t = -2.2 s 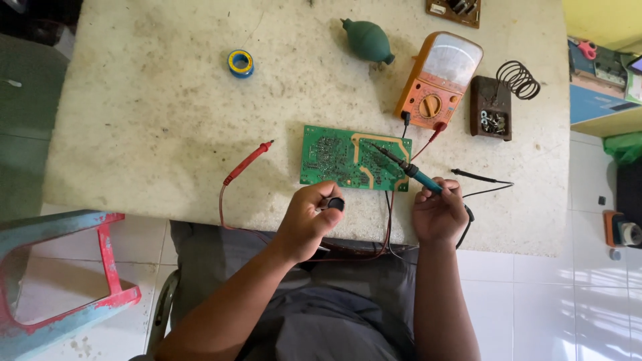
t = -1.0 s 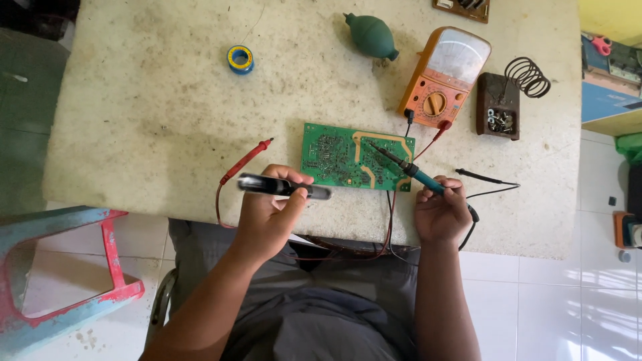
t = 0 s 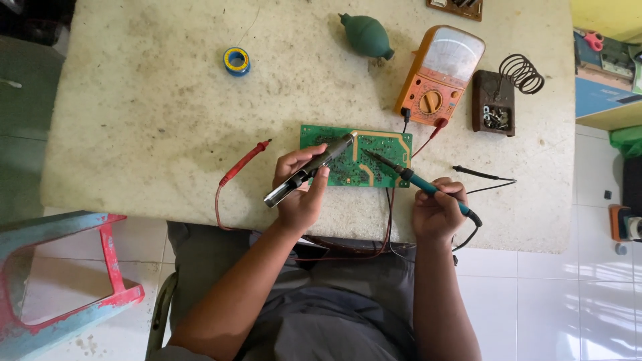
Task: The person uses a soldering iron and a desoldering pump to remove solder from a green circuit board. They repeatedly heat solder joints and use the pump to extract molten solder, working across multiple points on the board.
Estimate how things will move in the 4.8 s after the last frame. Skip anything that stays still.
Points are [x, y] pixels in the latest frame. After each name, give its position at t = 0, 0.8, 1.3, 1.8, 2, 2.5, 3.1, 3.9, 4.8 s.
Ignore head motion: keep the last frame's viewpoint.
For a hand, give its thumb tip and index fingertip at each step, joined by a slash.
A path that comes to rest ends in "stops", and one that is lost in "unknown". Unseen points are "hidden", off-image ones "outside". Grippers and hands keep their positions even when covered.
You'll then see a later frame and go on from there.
black and silver desoldering pump: [311, 168] [313, 171] [315, 174] [315, 176] [315, 176] [314, 174] [314, 173] [293, 207] [307, 211]
left hand: [325, 169]/[310, 158] [328, 171]/[313, 164] [330, 173]/[315, 169] [329, 173]/[315, 170] [328, 173]/[314, 170] [328, 172]/[315, 169] [327, 171]/[315, 168] [308, 200]/[295, 198] [315, 210]/[317, 225]

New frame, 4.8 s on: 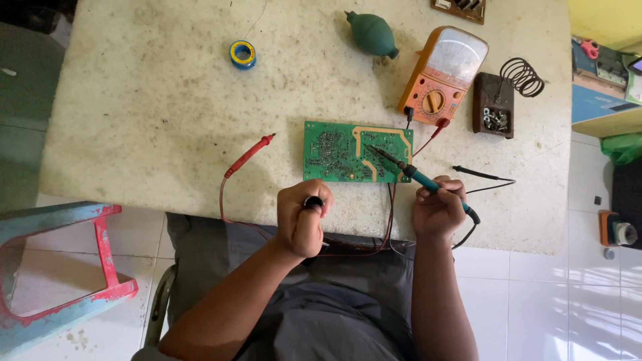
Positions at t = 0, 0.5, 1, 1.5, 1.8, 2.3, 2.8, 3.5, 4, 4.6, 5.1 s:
black and silver desoldering pump: [313, 205] [298, 201] [258, 184] [254, 172] stops
teal-handled soldering iron: [414, 173] [415, 174] [422, 169] [376, 171] [371, 168] stops
left hand: [322, 204]/[322, 219] [316, 206]/[317, 200] [272, 184]/[260, 172] [263, 176]/[247, 165] [263, 172]/[245, 163] [265, 175]/[250, 164] stops
right hand: [439, 195]/[444, 191] [440, 194]/[445, 190] [445, 200]/[445, 186] [399, 187]/[402, 179] [393, 184]/[397, 178] stops

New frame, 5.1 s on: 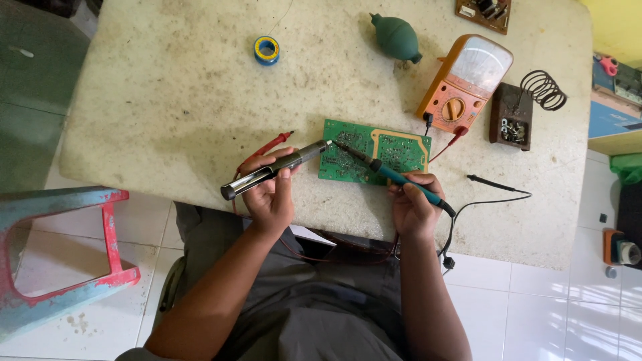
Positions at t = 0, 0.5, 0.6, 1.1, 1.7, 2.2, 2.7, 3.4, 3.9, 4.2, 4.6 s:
black and silver desoldering pump: [277, 167] [275, 176] [285, 196] [296, 230] [297, 218] [270, 185] [263, 178] stops
left hand: [286, 171]/[274, 159] [284, 178]/[272, 169] [296, 197]/[286, 186] [285, 265]/[309, 233] [305, 215]/[311, 228] [291, 193]/[295, 180] [280, 181]/[276, 165] [276, 177]/[267, 164] stops
right hand: [406, 186]/[410, 181] [418, 187]/[419, 180] [420, 187]/[420, 180] [420, 187]/[421, 180] [419, 187]/[421, 181] [420, 188]/[420, 179] [419, 188]/[420, 180] [413, 191]/[415, 184] stops

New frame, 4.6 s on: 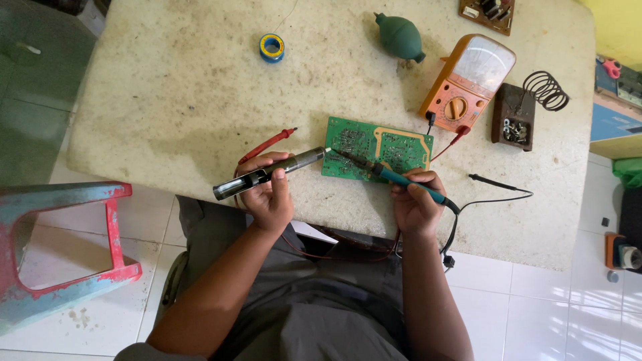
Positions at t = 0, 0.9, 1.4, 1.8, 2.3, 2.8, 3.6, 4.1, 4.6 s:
black and silver desoldering pump: [272, 171] [272, 171] [270, 171] [270, 174] [266, 199] [289, 214] [280, 198] [263, 173] [260, 177]
left hand: [280, 167]/[271, 161] [281, 166]/[273, 161] [277, 168]/[271, 161] [277, 168]/[270, 163] [282, 194]/[281, 189] [282, 239]/[300, 218] [301, 199]/[300, 202] [287, 185]/[279, 177] [280, 177]/[262, 171]

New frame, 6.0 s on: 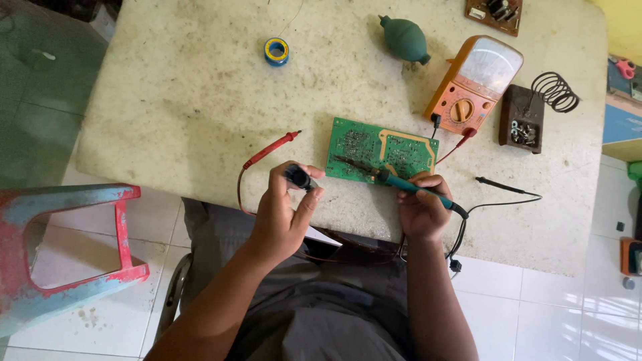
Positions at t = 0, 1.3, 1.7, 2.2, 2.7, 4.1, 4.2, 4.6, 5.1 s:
black and silver desoldering pump: [302, 179] [266, 175] [268, 177] [269, 179] [269, 179] [279, 212] [283, 210] [280, 205] [268, 178]
left hand: [319, 189]/[309, 173] [273, 177]/[262, 166] [277, 177]/[272, 166] [278, 182]/[271, 168] [277, 180]/[271, 170] [265, 241]/[296, 216] [276, 231]/[297, 217] [285, 201]/[293, 215] [288, 184]/[288, 175]

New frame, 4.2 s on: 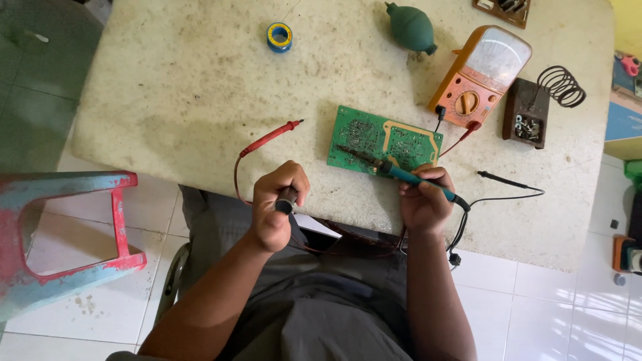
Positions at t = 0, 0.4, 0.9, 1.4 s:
black and silver desoldering pump: [286, 200] [282, 195] [270, 167] [268, 164]
left hand: [279, 221]/[299, 207] [288, 191]/[295, 205] [291, 173]/[292, 164] [277, 169]/[260, 154]

